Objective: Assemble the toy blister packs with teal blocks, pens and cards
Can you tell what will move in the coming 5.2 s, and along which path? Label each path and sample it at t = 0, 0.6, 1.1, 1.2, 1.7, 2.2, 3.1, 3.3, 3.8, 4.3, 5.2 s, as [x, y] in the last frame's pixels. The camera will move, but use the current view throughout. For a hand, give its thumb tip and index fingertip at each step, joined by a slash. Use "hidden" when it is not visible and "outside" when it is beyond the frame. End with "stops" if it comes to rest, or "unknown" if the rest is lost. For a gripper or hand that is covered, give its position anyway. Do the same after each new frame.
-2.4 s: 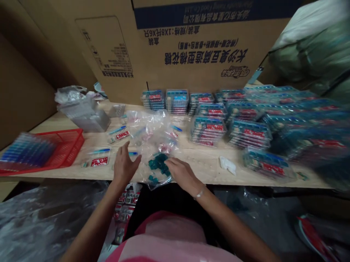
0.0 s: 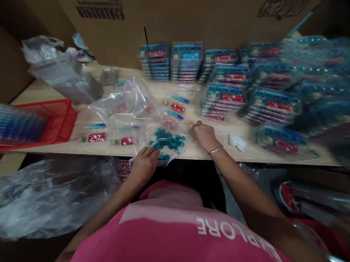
small teal block: hidden [165, 145] [201, 130] stops
small teal block: hidden hidden hidden hidden hidden hidden [166, 148] [189, 148] [207, 132] stops
left hand: [158, 153]/[159, 153] [162, 147]/[163, 143] [162, 147]/[166, 143] [162, 148]/[166, 144] [162, 148]/[167, 146] [151, 151]/[151, 144] [167, 148]/[164, 147] [169, 154]/[168, 151] [146, 151]/[144, 148] [144, 155]/[138, 142] [138, 148]/[140, 138]
right hand: [196, 130]/[193, 133] [170, 149]/[165, 147] [203, 134]/[197, 132] [201, 132]/[196, 129] [205, 131]/[199, 129] [201, 132]/[196, 129] [167, 153]/[165, 150] [191, 148]/[189, 145] [207, 135]/[202, 131] [168, 156]/[169, 159] [153, 140]/[150, 141]

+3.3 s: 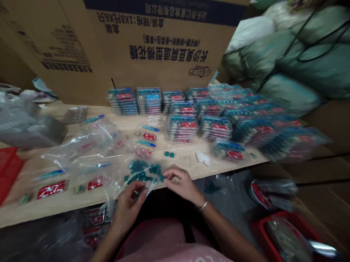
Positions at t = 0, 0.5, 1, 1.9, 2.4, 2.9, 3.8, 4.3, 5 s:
clear plastic bag of teal blocks: [107, 156] [107, 156] [114, 159] [118, 155] [115, 154] [114, 154] [111, 156] [109, 151] [109, 151]
small teal block: [164, 178] [179, 157] stops
small teal block: hidden hidden hidden hidden hidden hidden hidden [123, 184] [157, 189]
left hand: [146, 189]/[145, 186] [120, 193]/[118, 190] [119, 197]/[110, 184] [111, 191]/[113, 179] [117, 188]/[113, 178] [129, 183]/[127, 179] [116, 179]/[119, 169] [123, 182]/[123, 184] [147, 184]/[145, 188]
right hand: [166, 177]/[163, 175] [179, 160]/[175, 156] [147, 191]/[148, 194] [128, 176]/[126, 178] [132, 180]/[131, 181] [142, 172]/[135, 173] [124, 174]/[121, 172] [128, 184]/[124, 180] [158, 191]/[157, 190]

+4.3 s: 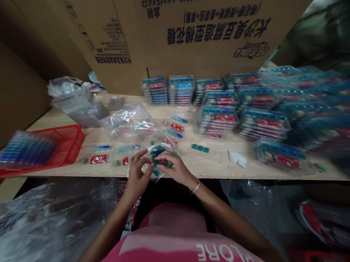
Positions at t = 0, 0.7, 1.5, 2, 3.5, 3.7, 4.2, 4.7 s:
small teal block: [155, 164] [183, 176] [212, 150] [205, 148] [209, 151] stops
small teal block: hidden hidden hidden hidden hidden [170, 155] [199, 162] [221, 153]
left hand: [153, 163]/[153, 165] [176, 169]/[173, 173] [157, 165]/[159, 165] [163, 166]/[162, 165] [161, 156]/[162, 158] [165, 158]/[166, 158] [179, 170]/[180, 161] [170, 168]/[174, 163]
right hand: [157, 165]/[155, 161] [186, 178]/[184, 178] [218, 152]/[215, 152] [208, 148]/[208, 150] [207, 154]/[204, 151] [201, 157]/[197, 155] [194, 165]/[193, 162] [217, 156]/[218, 157]

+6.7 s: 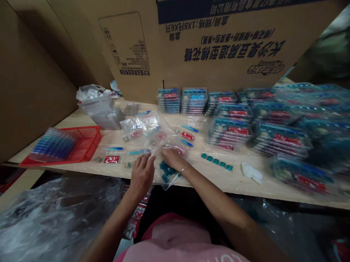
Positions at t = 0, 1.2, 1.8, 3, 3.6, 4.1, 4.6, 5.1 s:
clear plastic bag of teal blocks: [156, 144] [154, 143] [154, 142] [155, 144] [154, 140] [153, 137] [154, 142] [152, 143]
handful of teal blocks: hidden [154, 172] hidden hidden [161, 165] [157, 175] [152, 178] [153, 175]
left hand: [152, 165]/[157, 158] [154, 172]/[154, 168] [160, 163]/[162, 165] [158, 164]/[158, 166] [156, 165]/[160, 164] [157, 165]/[162, 167] [146, 164]/[157, 165] [162, 174]/[159, 170]
right hand: [164, 155]/[160, 157] [165, 163]/[163, 166] [175, 171]/[171, 174] [166, 157]/[162, 159] [164, 161]/[159, 160] [166, 172]/[162, 168] [167, 160]/[162, 160] [163, 170]/[162, 167]

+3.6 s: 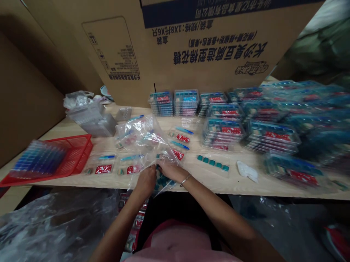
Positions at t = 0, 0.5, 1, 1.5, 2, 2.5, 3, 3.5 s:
handful of teal blocks: [157, 172] [154, 184] [148, 188] [149, 185] [148, 190] [147, 189] [148, 193] [150, 202]
left hand: [152, 172]/[156, 171] [153, 173]/[158, 175] [141, 173]/[153, 173] [159, 184]/[155, 179] [158, 187]/[157, 186] [158, 189]/[156, 186] [156, 193]/[157, 191] [155, 189]/[157, 188]
right hand: [161, 167]/[155, 167] [163, 180]/[158, 177] [163, 167]/[158, 166] [159, 178]/[158, 175] [161, 186]/[157, 183] [160, 186]/[160, 185] [165, 188]/[161, 187] [168, 195]/[167, 192]

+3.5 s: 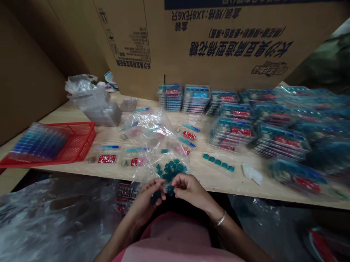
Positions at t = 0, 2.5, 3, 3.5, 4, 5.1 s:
clear plastic bag of teal blocks: [154, 144] [151, 147] [147, 126] [135, 104] stops
blister tray with pen and red card: [183, 148] [183, 148] [183, 147] [182, 146] [181, 158] [181, 158]
handful of teal blocks: [156, 196] [144, 196] [134, 169] [148, 175] [162, 183] [144, 173]
small teal block: hidden hidden hidden hidden [168, 176] [174, 166]
left hand: [162, 183]/[164, 182] [150, 188]/[150, 186] [138, 157]/[136, 158] unknown
right hand: [175, 190]/[174, 187] [178, 159]/[175, 145] [174, 126]/[167, 125] [175, 157]/[171, 148] [175, 178]/[170, 175] [175, 166]/[172, 166]

